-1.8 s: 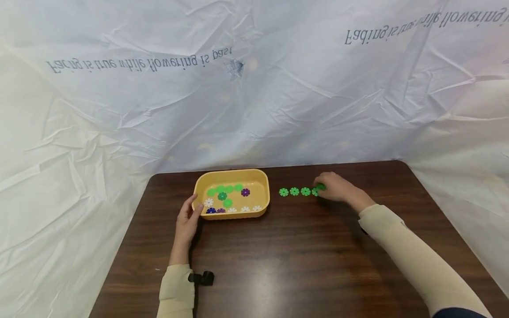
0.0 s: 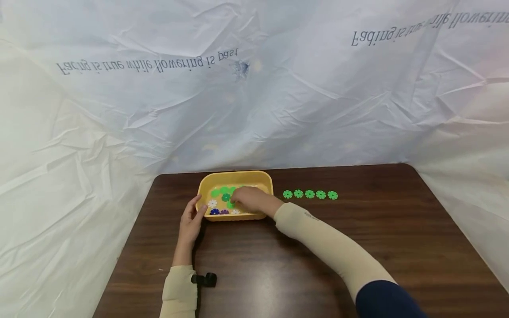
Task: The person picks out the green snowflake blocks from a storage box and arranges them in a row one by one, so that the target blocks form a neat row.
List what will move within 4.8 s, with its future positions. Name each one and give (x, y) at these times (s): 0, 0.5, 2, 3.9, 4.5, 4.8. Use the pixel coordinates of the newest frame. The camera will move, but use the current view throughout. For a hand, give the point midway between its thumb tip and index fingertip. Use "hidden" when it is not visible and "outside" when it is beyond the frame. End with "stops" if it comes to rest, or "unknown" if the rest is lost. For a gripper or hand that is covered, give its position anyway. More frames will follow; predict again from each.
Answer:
light green snowflake block: (231, 205) (237, 202) (286, 189) hidden (345, 196) (345, 196)
right hand: (235, 207) (241, 205) (282, 194) (333, 192) (239, 196) (230, 205)

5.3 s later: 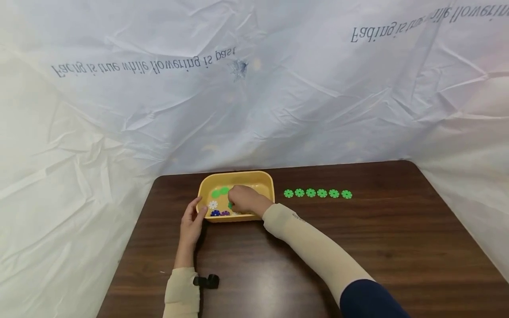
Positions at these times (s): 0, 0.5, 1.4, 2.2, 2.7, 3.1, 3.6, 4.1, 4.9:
dark green snowflake block: (231, 205) (233, 203) (278, 188) (295, 200) stops
light green snowflake block: (243, 189) (243, 189) (243, 189) (243, 189) (243, 189) (243, 189) hidden hidden (247, 199)
right hand: (235, 208) (229, 209) (275, 193) (293, 205) (295, 208) (281, 197) (248, 198) (242, 204) (245, 206)

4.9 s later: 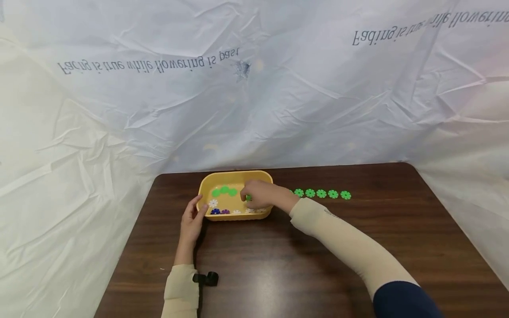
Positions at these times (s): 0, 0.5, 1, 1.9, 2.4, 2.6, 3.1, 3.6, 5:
light green snowflake block: (248, 198) (273, 194) (295, 197) (307, 200) stops
light green snowflake block: (232, 192) (232, 192) (232, 192) (232, 192) (232, 192) (232, 192) (232, 192) hidden (277, 193)
right hand: (245, 205) (270, 201) (291, 198) (306, 205) (306, 207) (296, 203) (240, 201) (241, 203) (272, 196)

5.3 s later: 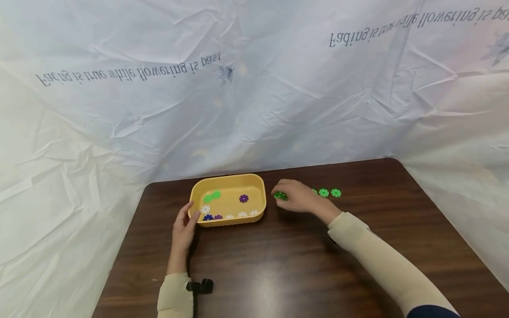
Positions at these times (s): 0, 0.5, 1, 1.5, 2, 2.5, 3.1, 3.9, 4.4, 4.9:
light green snowflake block: (280, 195) (304, 198) (310, 201) stops
right hand: (276, 199) (301, 201) (308, 205) (309, 207) (282, 192) (225, 202) (223, 209) (219, 212) (216, 210) (226, 211)

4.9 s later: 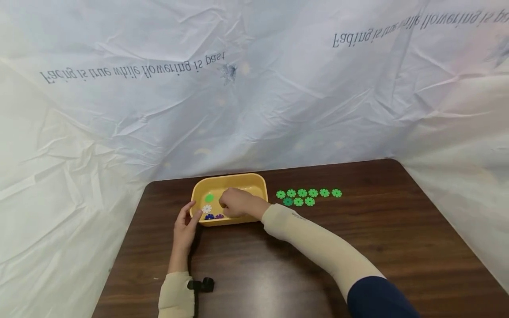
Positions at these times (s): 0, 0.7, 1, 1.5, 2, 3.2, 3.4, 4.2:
light green snowflake block: hidden (247, 198) (263, 197) (294, 193) (314, 197) (319, 201) stops
right hand: (228, 209) (244, 203) (260, 201) (291, 198) (312, 199) (288, 200) (252, 199) (218, 207)

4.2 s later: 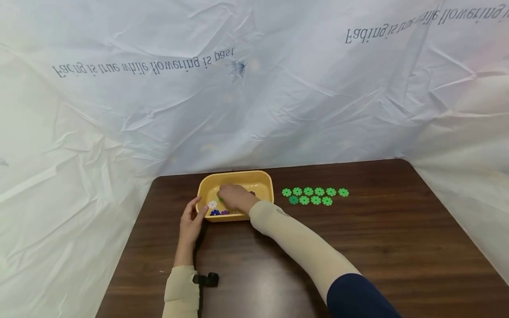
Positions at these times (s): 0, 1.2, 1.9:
light green snowflake block: hidden (251, 199) (286, 193)
right hand: (225, 204) (250, 204) (282, 198)

